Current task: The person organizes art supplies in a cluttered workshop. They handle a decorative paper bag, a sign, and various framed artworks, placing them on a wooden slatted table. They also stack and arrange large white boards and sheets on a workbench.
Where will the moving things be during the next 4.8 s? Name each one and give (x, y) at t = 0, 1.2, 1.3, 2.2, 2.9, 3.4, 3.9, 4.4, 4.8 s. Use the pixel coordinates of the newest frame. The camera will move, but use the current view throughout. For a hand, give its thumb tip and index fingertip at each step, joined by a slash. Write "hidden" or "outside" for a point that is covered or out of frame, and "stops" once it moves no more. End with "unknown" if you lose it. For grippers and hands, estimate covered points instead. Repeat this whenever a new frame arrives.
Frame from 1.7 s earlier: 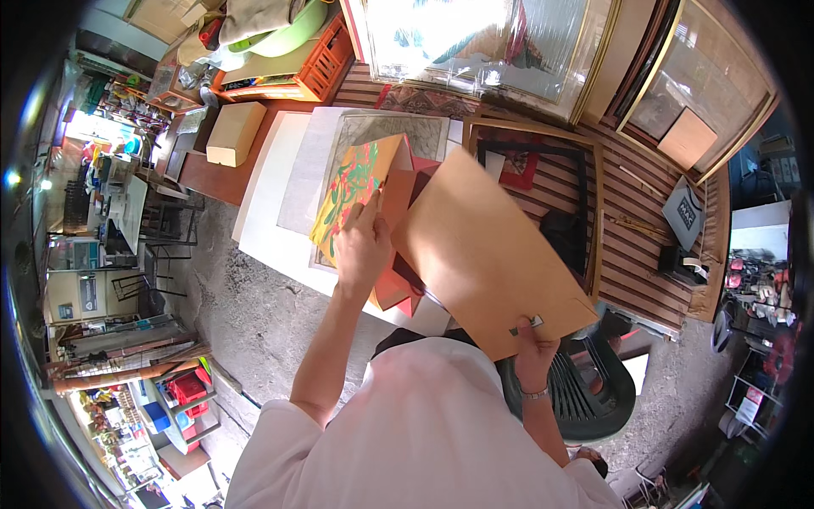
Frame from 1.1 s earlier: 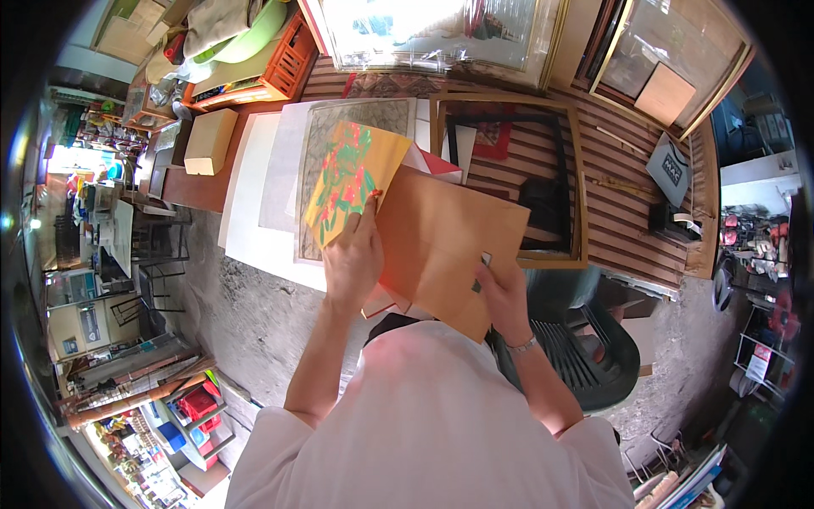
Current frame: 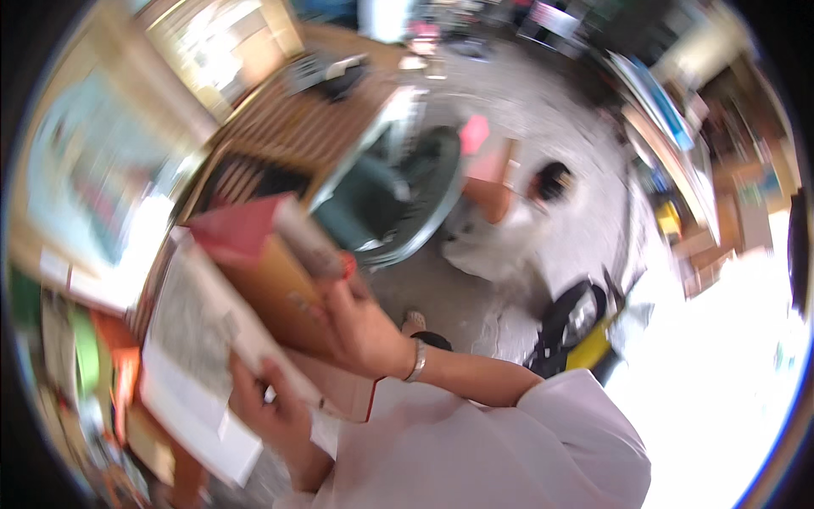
gold floral paper gift bag: (261, 305) (664, 299) (662, 294) (662, 174) (627, 93) (587, 40) (530, 8) outside outside
brown backing board with metal hanger: (286, 295) hidden hidden hidden (619, 98) (584, 52) (528, 16) outside outside
left hand: (265, 359)/(235, 329) (666, 333)/(678, 319) (666, 326)/(676, 311) (666, 191)/(667, 183) (622, 99)/(619, 92) (585, 45)/(578, 38) (534, 17)/(523, 12) (477, 4)/(467, 4) outside
right hand: (320, 312)/(324, 283) (645, 329)/(648, 330) (647, 324)/(649, 324) (661, 194)/(664, 196) (623, 104)/(626, 102) (586, 52)/(588, 50) (536, 18)/(532, 13) outside outside

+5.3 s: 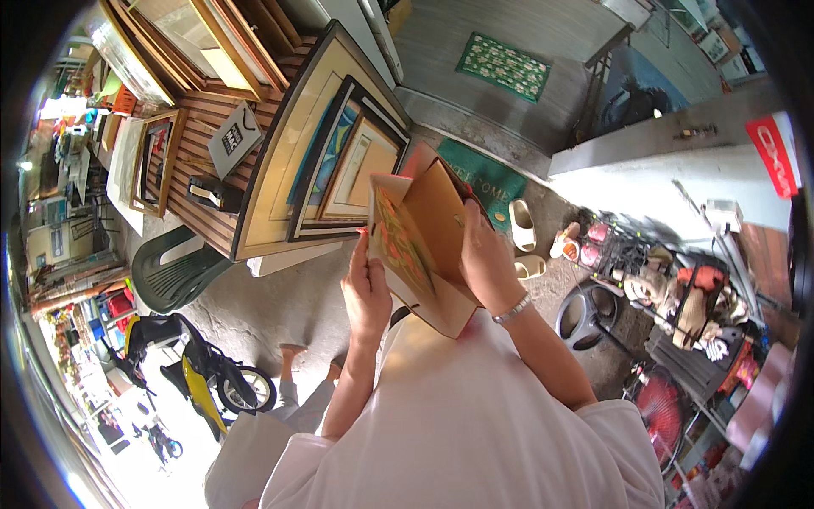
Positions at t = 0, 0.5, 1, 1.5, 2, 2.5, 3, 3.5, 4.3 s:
gold floral paper gift bag: (420, 242) (423, 169) (376, 160) (262, 106) (233, 143) (246, 124) stops
brown backing board with metal hanger: (439, 219) (432, 152) (372, 125) (176, 87) (248, 120) hidden hidden hidden hidden
stack of large wooden picture frames: (210, 38) (210, 38) (210, 38) (210, 38) (210, 38) (210, 38) (189, 21) (183, 39) (172, 47)
left hand: (372, 259)/(364, 232) (390, 184)/(376, 159) (321, 184)/(296, 158) (124, 164)/(102, 116) (199, 136)/(189, 99) (266, 75)/(237, 66) unknown
right hand: (470, 234)/(472, 209) (447, 157)/(450, 128) (433, 107)/(434, 92) (273, 17)/(254, 22) (282, 146)/(290, 152) (297, 43)/(302, 44) outside (249, 1)/outside (220, 18)/(227, 17)

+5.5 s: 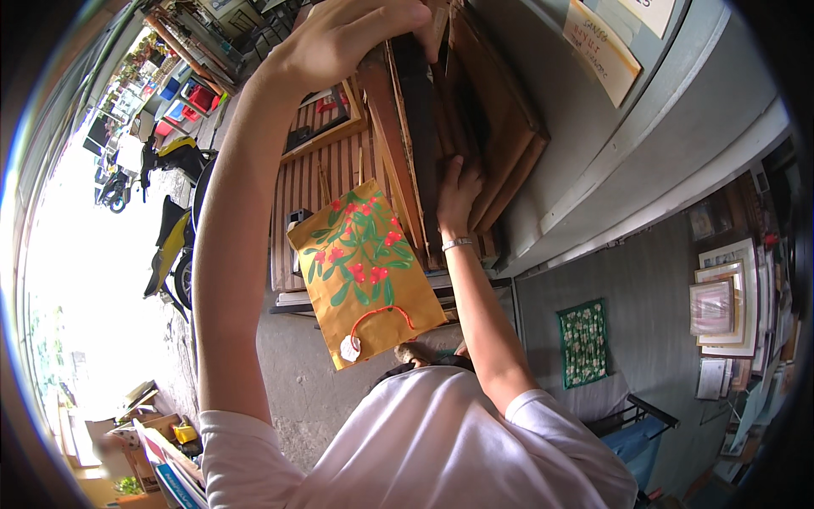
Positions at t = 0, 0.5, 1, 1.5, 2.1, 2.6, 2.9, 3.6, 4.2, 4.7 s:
OPEN sign with dark green sheet: hidden hidden hidden (488, 217) (537, 235) (624, 355) (620, 367) (474, 380) (479, 413) (442, 400)
stack of large wooden picture frames: (401, 134) (404, 132) (407, 136) (401, 127) (416, 125) (451, 128) (427, 204) stops
left hand: (428, 13)/(432, 42) (426, 13)/(430, 48) (412, 13)/(424, 49) (397, 7)/(416, 39) (440, 15)/(449, 28) (533, 26)/(499, 36) (412, 32)/(440, 22) (414, 378)/(427, 373) (439, 400)/(442, 377) (358, 325)/(353, 321)
right hand: (456, 158)/(476, 160) (451, 158)/(452, 155) (471, 211)/(475, 197) (481, 241)/(509, 234) (531, 294)/(532, 286) (613, 431)/(633, 426) (619, 445)/(630, 434) (510, 449)/(515, 433) (527, 474)/(545, 459) (490, 459)/(502, 443)

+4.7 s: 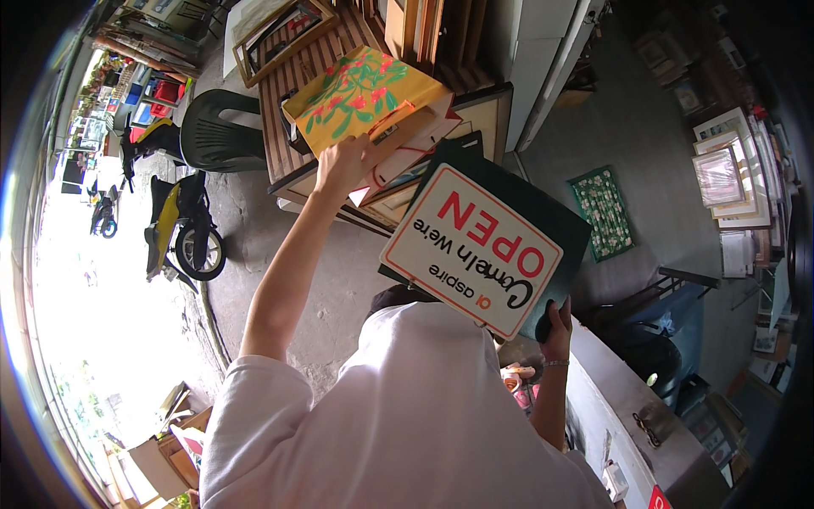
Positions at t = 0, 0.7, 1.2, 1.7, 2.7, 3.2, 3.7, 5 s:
gold floral paper gift bag: (369, 112) (368, 111) (370, 114) (372, 118) (371, 117) (375, 114) (377, 116) (390, 134)
OPEN sign with dark green sheet: (481, 244) (463, 225) (462, 227) (439, 195) (440, 158) (445, 141) (447, 142) (447, 177)
left hand: (370, 151)/(364, 150) (354, 162)/(358, 151) (357, 173)/(368, 155) (373, 176)/(377, 163) (384, 166)/(389, 156) (388, 168)/(393, 157) (390, 168)/(394, 157) (384, 219)/(373, 209)
right hand: (554, 304)/(560, 285) (508, 304)/(523, 287) (504, 312)/(517, 298) (443, 246)/(464, 239) (430, 187)/(450, 192) (419, 147)/(408, 157) (426, 147)/(413, 148) (441, 179)/(445, 183)

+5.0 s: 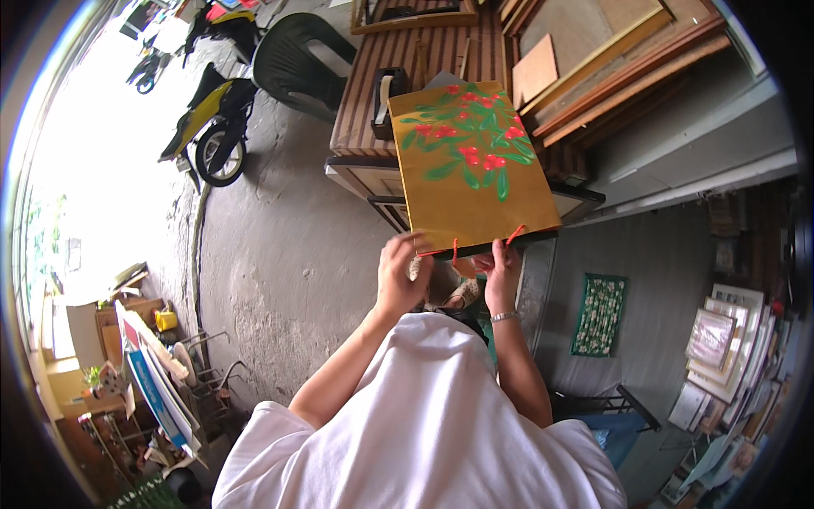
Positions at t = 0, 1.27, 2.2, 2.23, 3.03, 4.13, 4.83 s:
gold floral paper gift bag: (471, 168) (462, 173) (245, 253) (243, 250) (226, 168) (196, 108) (247, 89)
OPEN sign with dark green sheet: (502, 243) hidden (258, 165) (253, 161) hidden hidden hidden
left hand: (433, 261)/(428, 246) (420, 265)/(437, 249) (246, 295)/(256, 281) (245, 296)/(254, 282) (225, 223)/(235, 216) (212, 109)/(230, 99) (260, 119)/(283, 122)
right hand: (496, 242)/(496, 246) (519, 277)/(526, 260) (234, 217)/(241, 197) (232, 211)/(239, 189) (214, 129)/(227, 114) (167, 103)/(173, 95) (181, 64)/(188, 40)

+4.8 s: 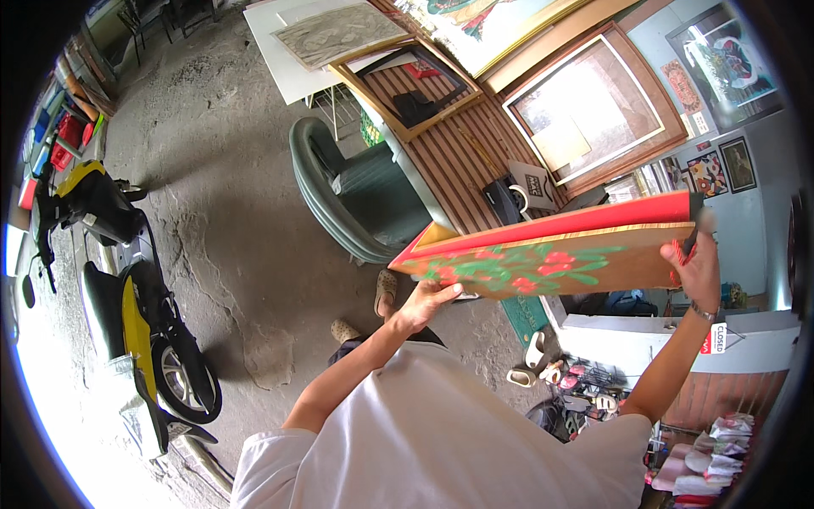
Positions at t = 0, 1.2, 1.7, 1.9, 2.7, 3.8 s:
gold floral paper gift bag: (547, 255) (476, 65) (287, 74) (191, 146) (348, 480) outside
OPEN sign with dark green sheet: hidden (456, 16) outside hidden (305, 490) outside
small tan rectangular board: (560, 143) (560, 143) (556, 146) (570, 131) (258, 323) (130, 390)
left hand: (460, 287)/(461, 275) (457, 72)/(441, 62) (270, 107)/(230, 120) (179, 241)/(147, 264) (362, 492)/(362, 495) outside
right hand: (663, 250)/(677, 228) (616, 90)/(617, 89) (572, 150)/(577, 143) (584, 137)/(583, 130) (293, 265)/(288, 265) (138, 379)/(139, 378)

